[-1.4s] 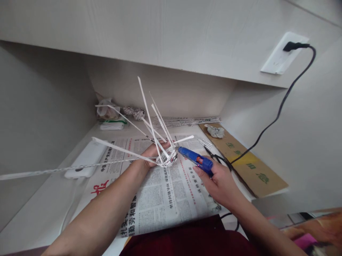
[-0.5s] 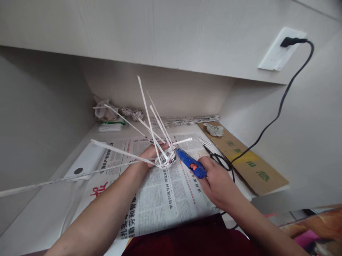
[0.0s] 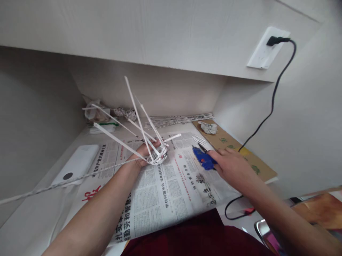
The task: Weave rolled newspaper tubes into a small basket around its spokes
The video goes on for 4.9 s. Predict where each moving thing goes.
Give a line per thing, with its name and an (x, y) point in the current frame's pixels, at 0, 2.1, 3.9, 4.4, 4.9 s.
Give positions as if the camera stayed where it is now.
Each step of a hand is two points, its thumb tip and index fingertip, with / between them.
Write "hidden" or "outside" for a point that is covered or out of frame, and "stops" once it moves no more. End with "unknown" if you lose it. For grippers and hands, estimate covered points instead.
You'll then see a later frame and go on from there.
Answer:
woven newspaper basket with spokes: (158, 154) (145, 141) (145, 141) (147, 141) (149, 142)
blue hot glue gun: (205, 159) (229, 144) stops
green-tipped rolled newspaper tube: hidden hidden (206, 118) (206, 120) (196, 127)
left hand: (163, 143)/(164, 144) (142, 130)/(143, 131) (140, 129)/(140, 132) (143, 129)/(142, 131) (145, 131)/(143, 132)
right hand: (216, 161)/(210, 156) (159, 121)/(156, 119) (159, 128)/(154, 127) (159, 131)/(157, 132) (155, 131)/(156, 133)

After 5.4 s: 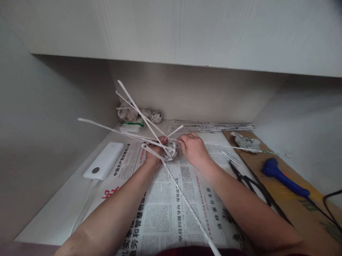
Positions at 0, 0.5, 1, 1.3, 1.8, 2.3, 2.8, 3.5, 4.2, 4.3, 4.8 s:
woven newspaper basket with spokes: (170, 151) (172, 154) (173, 156) (173, 154) (171, 152) (171, 152) (175, 156) (180, 157) (183, 160) stops
green-tipped rolled newspaper tube: (230, 146) (229, 148) (232, 148) (232, 148) (230, 148) (227, 147) (239, 138) (245, 144) (248, 152) (249, 153) (252, 151)
left hand: (168, 138)/(166, 138) (173, 142)/(171, 140) (172, 143)/(173, 142) (171, 142)/(170, 142) (171, 141)/(169, 139) (170, 140)/(168, 140) (172, 141)/(171, 140) (178, 147)/(177, 144) (182, 148)/(181, 147) (183, 150)/(181, 148) (175, 169)/(181, 154)
right hand: (179, 140)/(178, 143) (175, 141)/(176, 143) (177, 142)/(178, 144) (178, 142)/(179, 143) (178, 138)/(179, 140) (179, 147)/(182, 150) (183, 150)/(182, 147) (188, 148)/(182, 149) (186, 148)/(184, 150) (186, 148)/(183, 150) (184, 150)/(184, 153)

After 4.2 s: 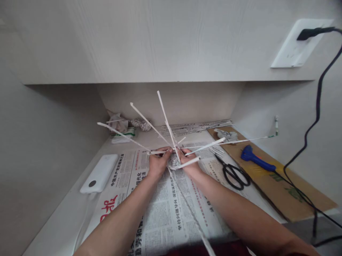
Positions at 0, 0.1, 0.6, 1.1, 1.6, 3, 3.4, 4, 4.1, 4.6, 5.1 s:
woven newspaper basket with spokes: (174, 160) (173, 161) (173, 161) (171, 167) (172, 170) (175, 169) (175, 170) (175, 170) (174, 170) (174, 168) (164, 161)
green-tipped rolled newspaper tube: (224, 143) (225, 143) (226, 141) (225, 137) (219, 133) (211, 138) (211, 141) (210, 141) (211, 141) (208, 138) (201, 134)
left hand: (172, 149)/(171, 148) (173, 150)/(172, 149) (167, 167)/(171, 154) (169, 156)/(168, 157) (173, 159)/(170, 157) (174, 162)/(173, 158) (175, 162)/(172, 160) (177, 160)/(173, 158) (176, 159)/(173, 157) (175, 159)/(172, 160) (169, 152)/(168, 152)
right hand: (175, 148)/(174, 151) (175, 149)/(174, 151) (174, 151)/(175, 153) (171, 157)/(172, 160) (170, 158)/(172, 159) (172, 155)/(174, 160) unknown

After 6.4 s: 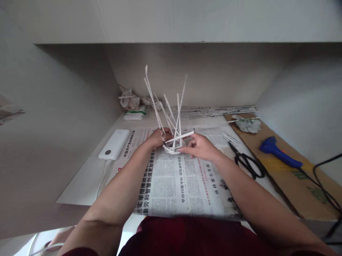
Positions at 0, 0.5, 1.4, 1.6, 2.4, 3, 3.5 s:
woven newspaper basket with spokes: (174, 145) (177, 143) (178, 141) (180, 142) (182, 148) (175, 144) (174, 151)
left hand: (175, 137)/(172, 138) (174, 139)/(172, 138) (173, 132)/(174, 130) (175, 133)/(177, 133) (178, 136)/(180, 137) (178, 138)/(175, 136) (178, 145)/(178, 142)
right hand: (179, 149)/(182, 141) (176, 148)/(181, 153) (189, 137)/(188, 133) (181, 143)/(182, 139) (184, 145)/(183, 144) (192, 132)/(189, 125) (198, 131)/(194, 117)

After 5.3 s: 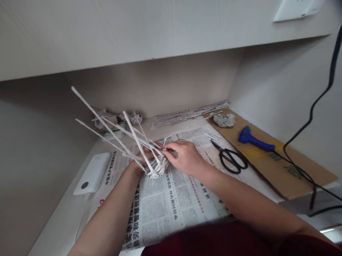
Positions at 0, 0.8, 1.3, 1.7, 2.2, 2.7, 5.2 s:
green-tipped rolled newspaper tube: (195, 124) (194, 126) (193, 127) (187, 124) hidden hidden (191, 127)
printed rolled newspaper tube: hidden hidden hidden hidden hidden (201, 113) (205, 140)
right hand: (163, 152)/(164, 151) (161, 156)/(162, 156) (162, 156)/(165, 155) (170, 145)/(169, 148) (173, 127)/(172, 125) (179, 132)/(177, 134) (254, 147)/(252, 135)

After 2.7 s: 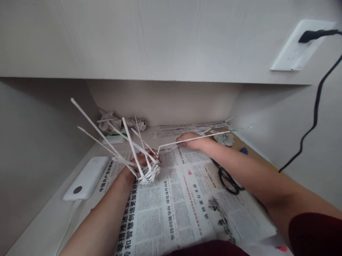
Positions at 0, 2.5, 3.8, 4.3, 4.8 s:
woven newspaper basket with spokes: hidden (153, 175) (157, 182) stops
blue hot glue gun: (244, 151) (249, 163) (196, 183) (192, 187) (191, 187)
printed rolled newspaper tube: (206, 131) (208, 157) stops
right hand: (181, 145)/(179, 147) (252, 169)/(250, 157) (202, 194)/(197, 182) (197, 196)/(193, 192) (200, 197)/(201, 197)

